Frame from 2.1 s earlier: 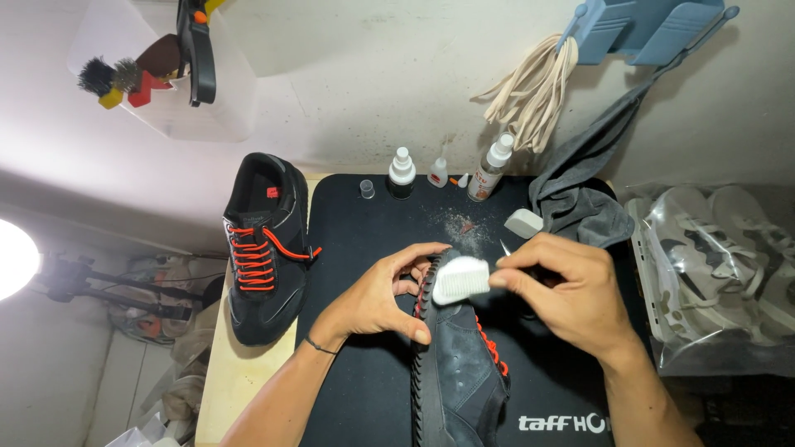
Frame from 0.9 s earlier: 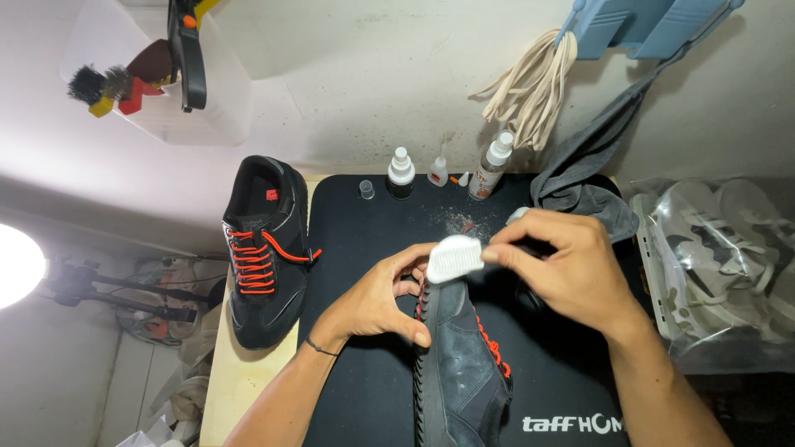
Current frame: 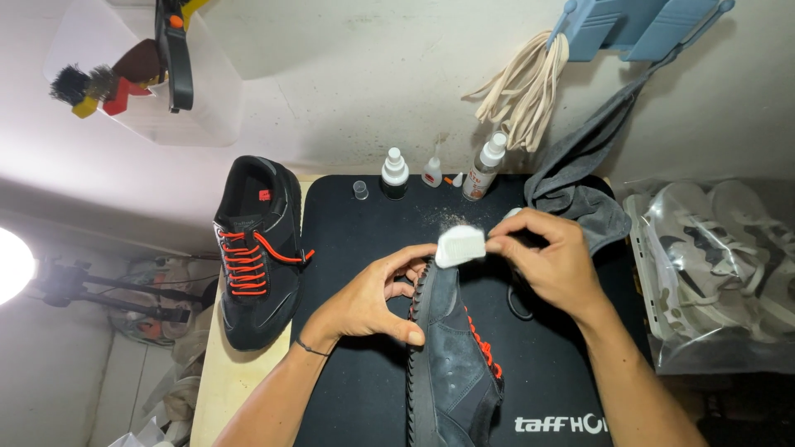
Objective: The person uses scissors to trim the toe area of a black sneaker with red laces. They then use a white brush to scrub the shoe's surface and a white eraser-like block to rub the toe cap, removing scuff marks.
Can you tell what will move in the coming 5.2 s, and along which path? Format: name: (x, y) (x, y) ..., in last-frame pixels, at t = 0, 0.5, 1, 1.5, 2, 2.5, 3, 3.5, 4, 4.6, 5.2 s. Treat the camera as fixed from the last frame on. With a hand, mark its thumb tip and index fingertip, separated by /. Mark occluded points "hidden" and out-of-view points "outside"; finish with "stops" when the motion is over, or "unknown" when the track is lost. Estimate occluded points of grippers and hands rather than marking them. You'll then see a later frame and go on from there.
black sneaker with red laces: (452, 364) (449, 365) (436, 365) (430, 361) (425, 357) (404, 344) (401, 347) (395, 350) (384, 349) (371, 347) (384, 346)
white brush with black handle: (478, 246) (457, 314) (482, 233) (479, 233) (481, 243) (461, 247) (451, 261) (460, 222) (461, 285) (455, 282) (492, 246)
left hand: (427, 351)/(442, 252) (422, 345)/(438, 253) (410, 344)/(438, 253) (404, 334)/(432, 254) (399, 313)/(435, 257) (408, 243)/(441, 263) (411, 241)/(441, 266) (408, 241)/(437, 264) (400, 249)/(418, 257) (393, 254)/(425, 253) (379, 239)/(427, 252)
right hand: (483, 251)/(487, 251) (464, 279)/(468, 275) (490, 229)/(493, 230) (485, 234)/(488, 234) (490, 235)/(491, 239) (467, 251)/(471, 251) (459, 250)/(464, 249) (468, 226)/(472, 229) (461, 257)/(464, 258) (456, 268)/(462, 267) (512, 258)/(508, 242)

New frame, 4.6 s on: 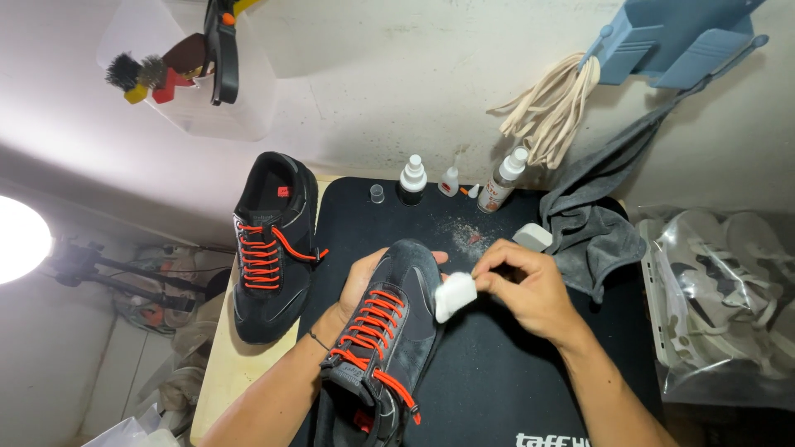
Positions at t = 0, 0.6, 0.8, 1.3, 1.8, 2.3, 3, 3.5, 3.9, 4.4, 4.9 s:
black sneaker with red laces: (383, 348) (394, 348) (392, 349) (393, 346) (386, 346) (382, 347) (363, 346) (365, 351) (399, 358) (379, 356) (379, 356)
white brush with black handle: (470, 291) (509, 258) (505, 274) (490, 324) (484, 326) (484, 326) (484, 326) (484, 326) (475, 319) (491, 273) (500, 253)
white eraser block: (533, 237) (533, 237) (533, 237) (533, 237) (526, 239) (495, 248) (474, 271) (499, 288) (486, 346) (500, 296) (476, 295)
left hand: (410, 257)/(441, 259) (396, 242)/(443, 259) (393, 242)/(440, 258) (397, 240)/(441, 254) (390, 237)/(442, 247) (399, 240)/(441, 262) (392, 236)/(430, 253) (400, 237)/(425, 251) (426, 312)/(437, 271) (410, 294)/(437, 252) (414, 284)/(439, 250)
right hand: (472, 277)/(478, 276) (528, 272)/(525, 255) (517, 294)/(519, 275) (505, 338)/(499, 322) (529, 254)/(528, 227) (500, 262)/(505, 241) (472, 284)/(467, 262) (490, 302)/(489, 299) (490, 359)/(480, 353) (498, 311)/(499, 299) (472, 305)/(460, 292)

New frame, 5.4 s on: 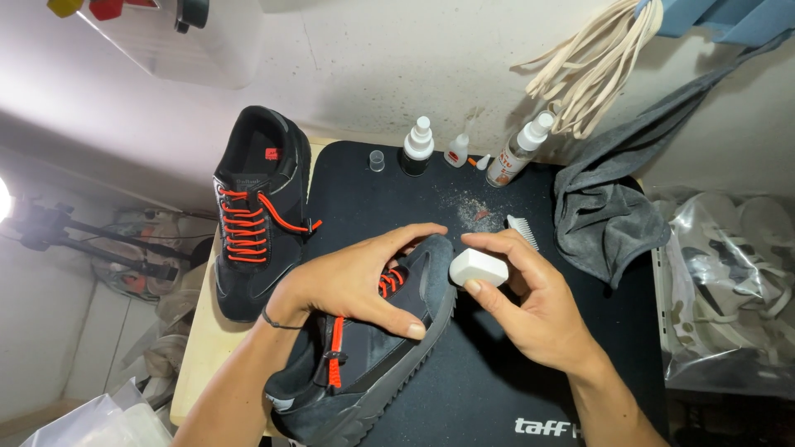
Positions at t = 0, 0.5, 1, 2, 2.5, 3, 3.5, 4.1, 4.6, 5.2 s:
white eraser block: (478, 268) (475, 256) (474, 240) (468, 264) (465, 263) (459, 293) (466, 304) (460, 319) (464, 302) (476, 239)
left hand: (421, 332)/(446, 232) (423, 326)/(452, 230) (426, 324)/(455, 231) (434, 337)/(448, 228) (435, 334)/(451, 232) (438, 347)/(444, 232) (434, 333)/(451, 233) (436, 335)/(453, 235) (438, 348)/(445, 235) (446, 349)/(454, 229)
right hand: (470, 283)/(465, 245) (469, 270)/(472, 239) (466, 253)/(463, 229) (458, 266)/(458, 239) (463, 269)/(457, 244) (456, 289)/(451, 261) (470, 302)/(466, 278) (464, 320)/(463, 297) (464, 306)/(463, 280) (470, 256)/(471, 223)

